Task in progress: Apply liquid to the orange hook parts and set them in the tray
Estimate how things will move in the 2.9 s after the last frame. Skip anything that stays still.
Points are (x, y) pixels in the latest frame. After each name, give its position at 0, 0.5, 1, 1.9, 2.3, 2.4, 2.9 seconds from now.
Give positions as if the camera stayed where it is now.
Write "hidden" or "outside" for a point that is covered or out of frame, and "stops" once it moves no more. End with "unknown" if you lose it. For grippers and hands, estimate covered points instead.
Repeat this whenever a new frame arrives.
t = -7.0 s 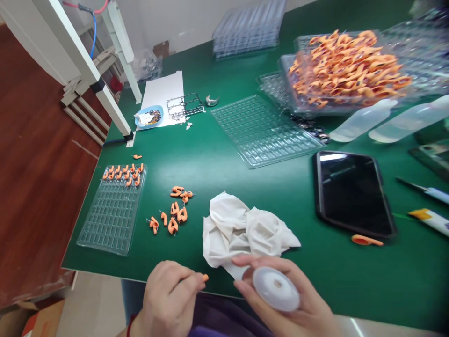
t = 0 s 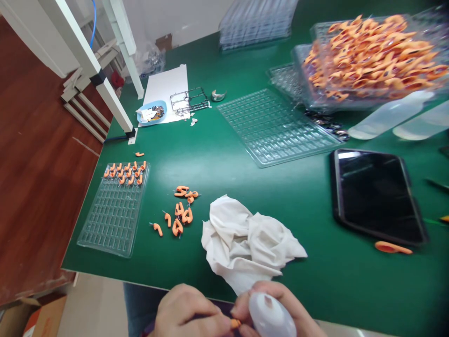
translucent squeeze bottle: hidden hidden (269, 334) (274, 297) (275, 283) (261, 283) (269, 276)

